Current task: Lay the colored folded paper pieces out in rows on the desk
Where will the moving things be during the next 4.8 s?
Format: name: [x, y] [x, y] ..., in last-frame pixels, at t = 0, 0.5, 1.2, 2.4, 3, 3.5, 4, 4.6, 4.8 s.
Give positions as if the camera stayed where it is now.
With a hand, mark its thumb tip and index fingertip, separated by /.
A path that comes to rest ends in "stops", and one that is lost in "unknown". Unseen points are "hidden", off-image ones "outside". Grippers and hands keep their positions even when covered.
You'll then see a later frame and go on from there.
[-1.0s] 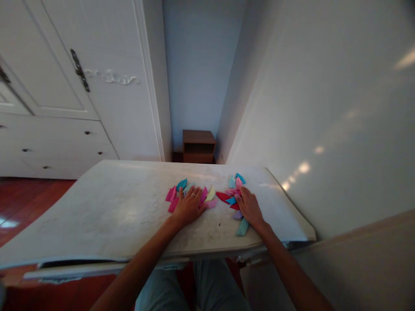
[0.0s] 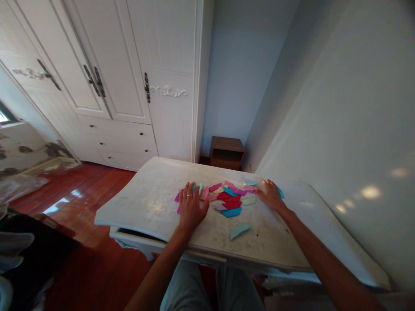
red paper boat: hidden hidden hidden [244, 195] [253, 208] stops
red paper boat: hidden hidden hidden [214, 188] [189, 191] hidden hidden [186, 206] [186, 206]
left hand: [206, 199]/[200, 187] [212, 200]/[201, 189] [229, 198]/[218, 181] [212, 181]/[211, 180] [184, 185]/[182, 183] [191, 198]/[190, 194] [215, 228]/[205, 198] [208, 214]/[210, 203] [206, 211]/[208, 204]
right hand: [255, 188]/[261, 181] [248, 190]/[252, 179] [235, 205]/[236, 193] [244, 185]/[240, 185] [256, 203]/[260, 189] [219, 243]/[218, 207] [217, 216]/[218, 186] [218, 200]/[216, 192] [226, 195]/[225, 187]

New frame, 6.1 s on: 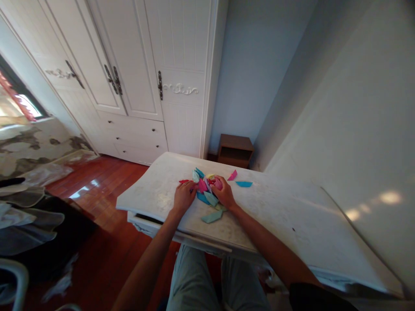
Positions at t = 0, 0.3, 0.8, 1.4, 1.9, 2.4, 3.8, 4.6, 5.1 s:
red paper boat: hidden [224, 192] [223, 188] [224, 184] [225, 180] [253, 188] [291, 193] [324, 189] [316, 188]
magenta paper boat: hidden hidden hidden hidden [221, 190] [240, 194] stops
teal folded paper: [222, 183] [222, 183] [222, 183] [222, 183] [222, 183] [222, 162] [207, 168] stops
red paper boat: [184, 181] [189, 183] [186, 182] [185, 181] [180, 179] [176, 178] stops
left hand: [197, 187]/[198, 186] [185, 180]/[182, 176] [185, 184]/[178, 179] [189, 197]/[187, 186] [189, 185]/[181, 174] [217, 174]/[212, 170] [286, 191]/[280, 195] [281, 188]/[279, 195] [280, 190]/[276, 196]
right hand: [211, 185]/[213, 177] [224, 180]/[228, 173] [219, 193]/[222, 180] [199, 185]/[198, 181] [225, 176]/[221, 179] [255, 182]/[252, 185] [295, 195]/[294, 187] [328, 185]/[328, 190] [317, 189]/[319, 185]

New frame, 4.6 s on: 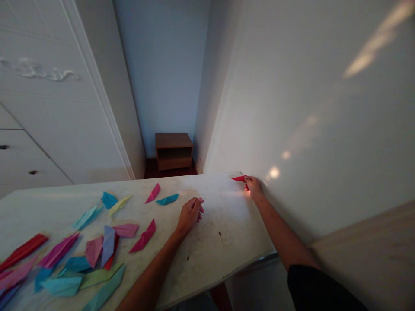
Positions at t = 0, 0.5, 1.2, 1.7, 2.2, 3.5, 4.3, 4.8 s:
magenta paper boat: [144, 238] [144, 238] [144, 238] [144, 238] hidden [149, 217] [217, 179] [224, 177]
left hand: [202, 198]/[204, 204] [201, 200]/[201, 207] [204, 206]/[204, 212] [202, 215]/[204, 216] [153, 246]/[158, 234] [150, 224]/[144, 213] [214, 177]/[213, 175] [220, 174]/[215, 173]
right hand: [243, 174]/[244, 179] [237, 179]/[238, 174] [229, 185]/[231, 178] [205, 203]/[203, 205] stops

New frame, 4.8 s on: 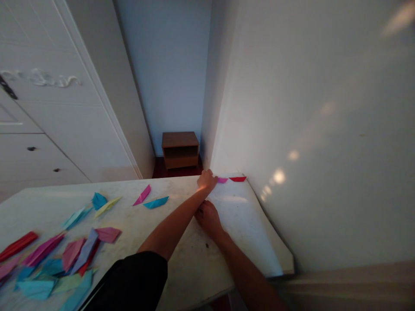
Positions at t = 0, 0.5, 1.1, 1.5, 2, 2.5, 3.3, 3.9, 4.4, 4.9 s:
blue paper boat: [156, 203] [156, 203] [156, 203] [156, 203] [156, 203] [156, 203] [156, 203] [148, 215] [142, 224] [170, 229]
left hand: [216, 177]/[212, 175] [224, 182]/[221, 181] [221, 180]/[219, 177] [221, 179]/[218, 179] [217, 181]/[214, 176] [188, 210]/[191, 204] [125, 273]/[136, 262] [125, 296]/[136, 277] [128, 295]/[138, 274] [126, 294]/[136, 272]
right hand: [196, 210]/[194, 212] [197, 210]/[194, 213] [197, 210]/[193, 212] [197, 211]/[194, 213] [196, 213]/[192, 216] [193, 213]/[190, 212] [172, 212]/[173, 207] [154, 217]/[156, 212] [148, 224]/[159, 217] [177, 228]/[182, 220]

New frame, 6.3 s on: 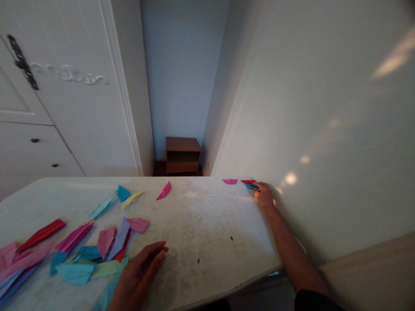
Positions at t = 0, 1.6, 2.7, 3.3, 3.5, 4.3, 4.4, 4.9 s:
lavender paper boat: [119, 238] [119, 238] [119, 238] [120, 240] [123, 238] [134, 228] [140, 227] [207, 191]
left hand: [165, 255]/[165, 246] [168, 258]/[166, 249] [162, 258]/[165, 250] [118, 259]/[114, 248] [122, 249]/[118, 237] [129, 246]/[129, 227] [136, 243]/[136, 224] [207, 203]/[204, 189]
right hand: [255, 189]/[252, 183] [247, 193]/[249, 189] [232, 197]/[232, 192] [227, 203]/[225, 199] [220, 210]/[217, 207] [212, 220]/[208, 220] stops

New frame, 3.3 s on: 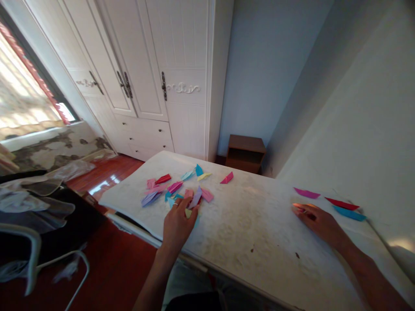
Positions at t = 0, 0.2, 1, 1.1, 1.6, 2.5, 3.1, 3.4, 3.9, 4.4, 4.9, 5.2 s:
lavender paper boat: [196, 198] [196, 198] [205, 194] [210, 194] [277, 186] [284, 186] hidden hidden hidden hidden [286, 186] [287, 185]
left hand: [196, 207]/[194, 200] [198, 203]/[196, 195] [204, 202]/[205, 190] [209, 202]/[211, 189] [277, 194]/[274, 181] [284, 187]/[284, 184] [300, 190]/[302, 182] [304, 191]/[306, 188] [309, 192]/[308, 189] [303, 196]/[302, 182] [287, 187]/[285, 183] [288, 186]/[286, 182]
right hand: [296, 212]/[293, 207] [285, 214]/[281, 211] [274, 219]/[268, 219] [273, 219]/[268, 219] [273, 218]/[267, 219] [274, 213]/[269, 212] [276, 210]/[270, 208] [277, 210]/[271, 208] [278, 210]/[277, 213] [277, 210]/[272, 208] stops

